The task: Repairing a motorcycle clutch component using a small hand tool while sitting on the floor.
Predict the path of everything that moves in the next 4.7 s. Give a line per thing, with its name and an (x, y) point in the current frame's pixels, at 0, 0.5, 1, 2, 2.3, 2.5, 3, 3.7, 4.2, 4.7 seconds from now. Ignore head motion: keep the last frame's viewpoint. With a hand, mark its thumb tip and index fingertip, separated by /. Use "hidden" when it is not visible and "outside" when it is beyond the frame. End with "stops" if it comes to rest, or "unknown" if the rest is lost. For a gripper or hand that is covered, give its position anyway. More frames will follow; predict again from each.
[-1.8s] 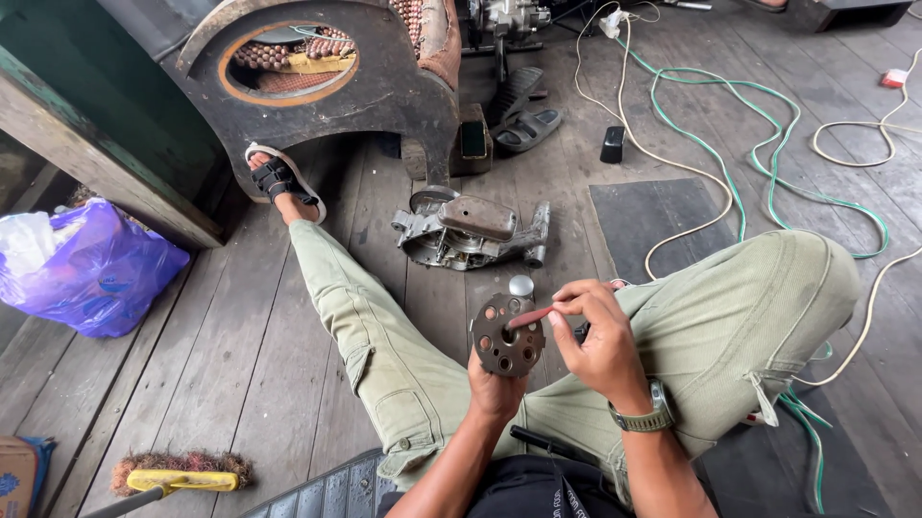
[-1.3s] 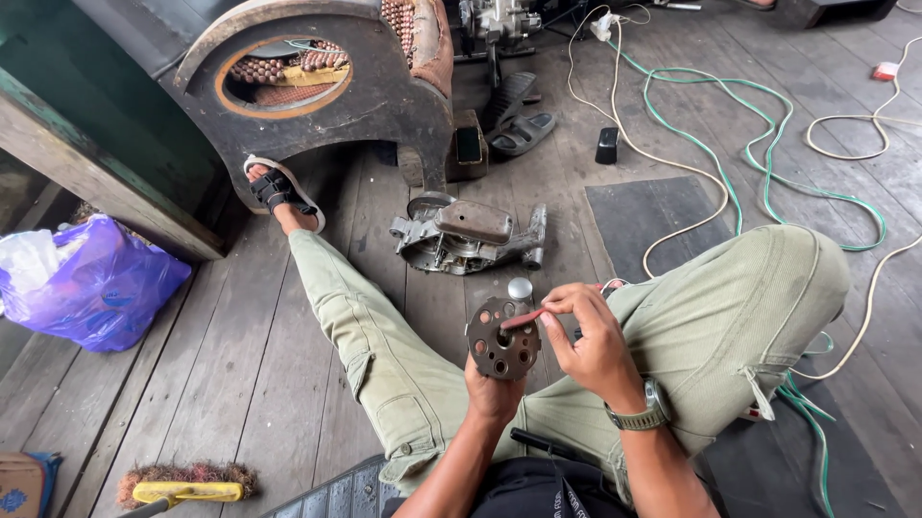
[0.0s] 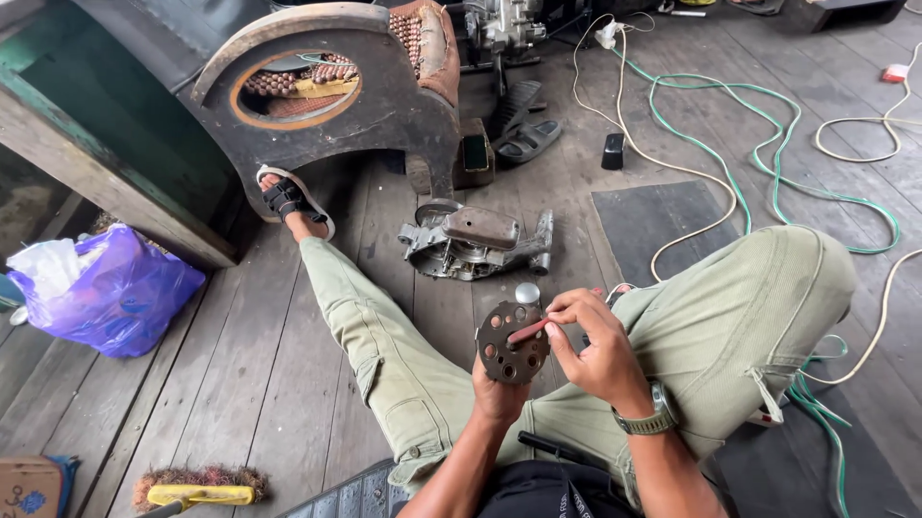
right hand: (551, 331)/(558, 325) (552, 318)/(558, 320) (553, 315)/(559, 317) (544, 321)/(549, 323) (545, 320)/(550, 323) (550, 316)/(556, 319) (543, 320)/(548, 323) (555, 310)/(561, 314) (551, 315)/(556, 317) (548, 318)/(554, 320)

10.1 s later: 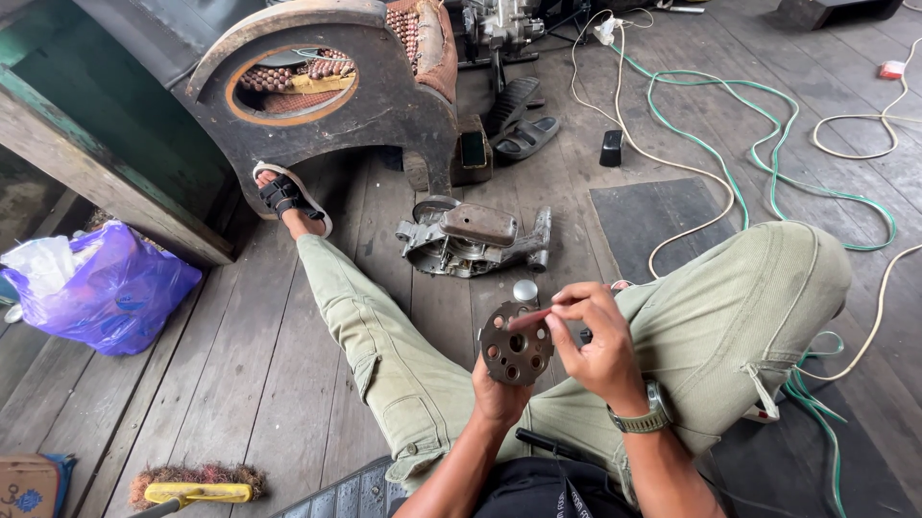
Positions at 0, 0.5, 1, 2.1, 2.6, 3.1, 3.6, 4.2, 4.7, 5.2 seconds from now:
round perforated metal clutch plate: (517, 342) (519, 343) (519, 343) (520, 342) (520, 347) (523, 346) (526, 346) (530, 348) (537, 348) (538, 343)
small reddish hand file: (540, 315) (548, 305) (538, 318) (542, 313) (558, 299) (550, 308) (550, 307) (546, 315) (559, 300) (550, 310)
left hand: (485, 332)/(512, 317) (488, 334)/(513, 320) (485, 337)/(507, 319) (495, 339)/(510, 315) (494, 341)/(509, 322) (500, 336)/(517, 320) (509, 347)/(523, 327) (520, 340)/(543, 324) (519, 343)/(520, 362) (527, 354)/(533, 347)
right hand: (547, 314)/(553, 315) (559, 305)/(563, 307) (544, 316)/(550, 317) (550, 314)/(556, 315) (571, 299)/(577, 305) (556, 310)/(564, 311) (559, 307)/(565, 309) (552, 314)/(558, 315) (567, 301)/(575, 304) (557, 310)/(563, 310)

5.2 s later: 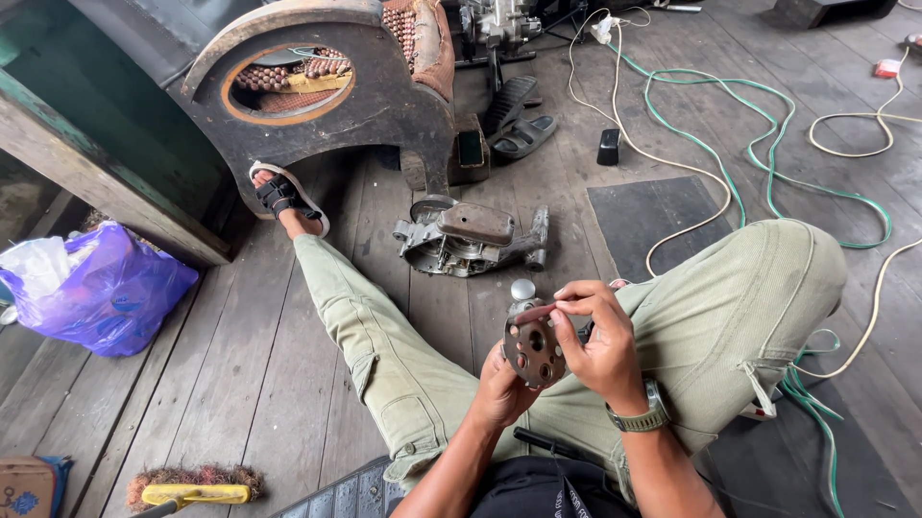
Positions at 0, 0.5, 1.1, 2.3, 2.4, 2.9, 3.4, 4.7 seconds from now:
left hand: (523, 353)/(530, 346) (526, 361)/(542, 330) (524, 357)/(540, 336) (519, 357)/(533, 342) (519, 361)/(530, 348) (516, 360)/(534, 338) (514, 359)/(535, 331) (511, 362)/(537, 318)
right hand: (553, 309)/(559, 309) (562, 302)/(568, 303) (555, 308)/(561, 306) (552, 309)/(551, 295) (552, 310)/(551, 298) (552, 314)/(547, 303) (545, 320)/(539, 312) (553, 311)/(549, 300)

